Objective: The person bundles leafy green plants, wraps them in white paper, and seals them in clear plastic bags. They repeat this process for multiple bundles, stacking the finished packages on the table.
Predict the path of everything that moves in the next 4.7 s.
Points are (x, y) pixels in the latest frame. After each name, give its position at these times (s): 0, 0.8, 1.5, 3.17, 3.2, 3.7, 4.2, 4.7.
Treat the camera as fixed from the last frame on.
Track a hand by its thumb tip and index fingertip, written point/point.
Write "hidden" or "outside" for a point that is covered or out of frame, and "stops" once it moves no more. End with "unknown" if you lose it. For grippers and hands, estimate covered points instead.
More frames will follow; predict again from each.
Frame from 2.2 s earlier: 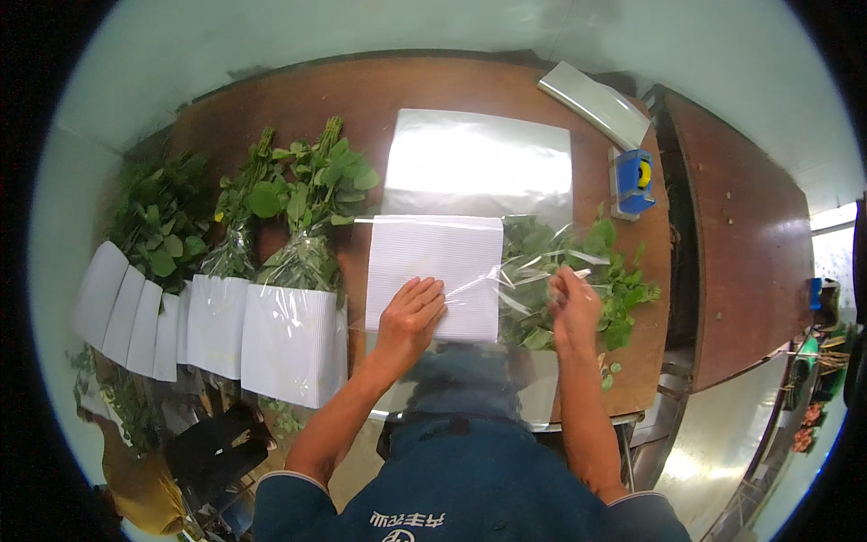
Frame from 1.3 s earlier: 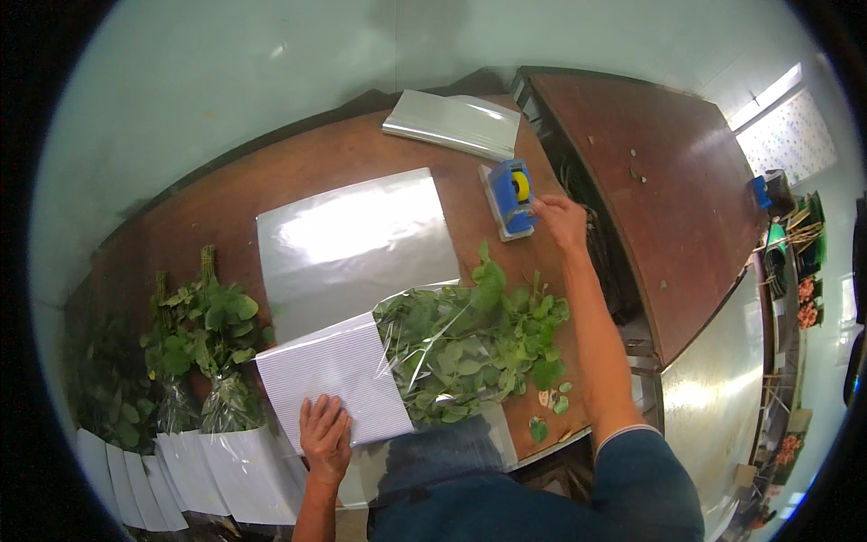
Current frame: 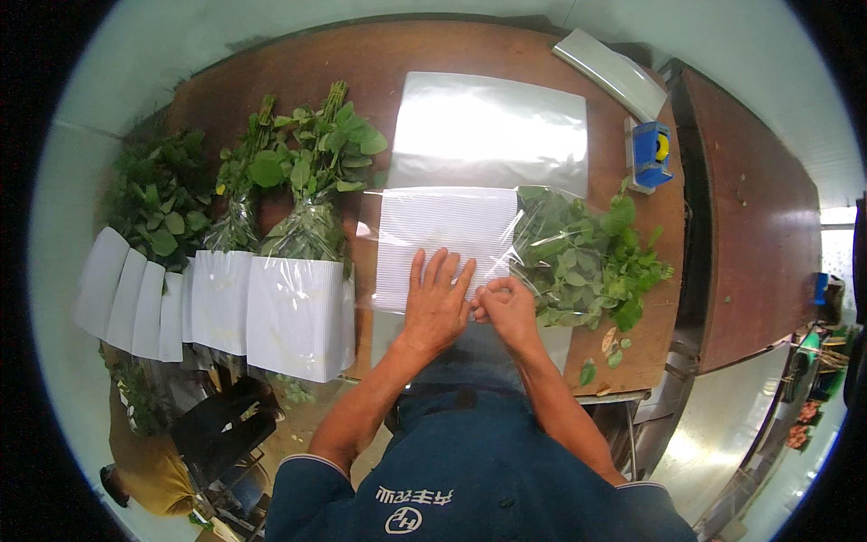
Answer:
left hand: (463, 299)/(473, 263) (387, 314)/(391, 283) (384, 310)/(391, 283) (402, 296)/(419, 254) (401, 298)/(418, 254) (404, 298)/(409, 253) (548, 323)/(562, 305) (548, 291)/(549, 285)
right hand: (481, 284)/(483, 291) (666, 161)/(667, 165) (655, 205)/(655, 211) (422, 309)/(420, 324) (422, 313)/(421, 326) (462, 328)/(460, 324) (594, 259)/(597, 239) (571, 286)/(566, 282)

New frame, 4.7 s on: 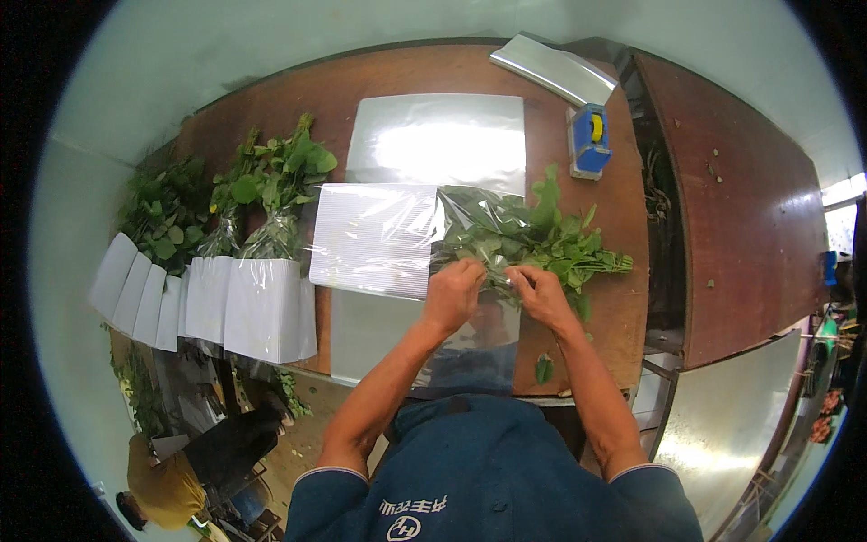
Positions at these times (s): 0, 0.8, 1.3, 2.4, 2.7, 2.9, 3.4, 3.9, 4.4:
left hand: (481, 280)/(480, 274) (483, 283)/(493, 268) (483, 273)/(487, 267) (481, 269)/(490, 255) (480, 269)/(489, 256) (482, 267)/(491, 254) (486, 264)/(494, 250) (485, 265)/(496, 241) (483, 273)/(495, 239)
right hand: (509, 276)/(507, 273) (503, 209)/(513, 203) (508, 262)/(501, 250) (597, 142)/(606, 140) (602, 182)/(601, 185) (609, 187)/(613, 193) (497, 243)/(499, 258) (495, 261)/(491, 272) (487, 282)/(485, 302)

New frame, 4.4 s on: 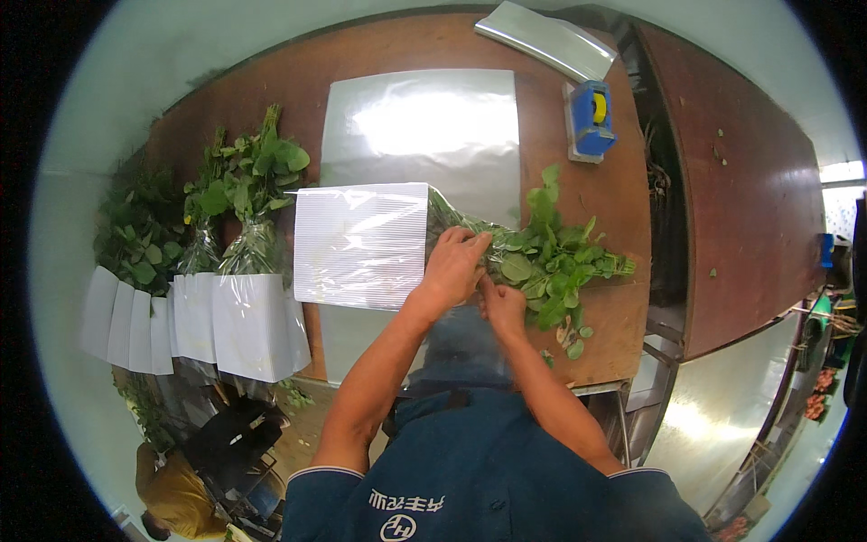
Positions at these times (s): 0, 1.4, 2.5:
strip of clear tape: hidden (594, 205) (499, 216)
left hand: (477, 271)/(489, 235) (586, 159)/(580, 157) (470, 233)/(470, 223)
right hand: (481, 278)/(480, 299) (607, 255)/(612, 255) (525, 196)/(530, 193)

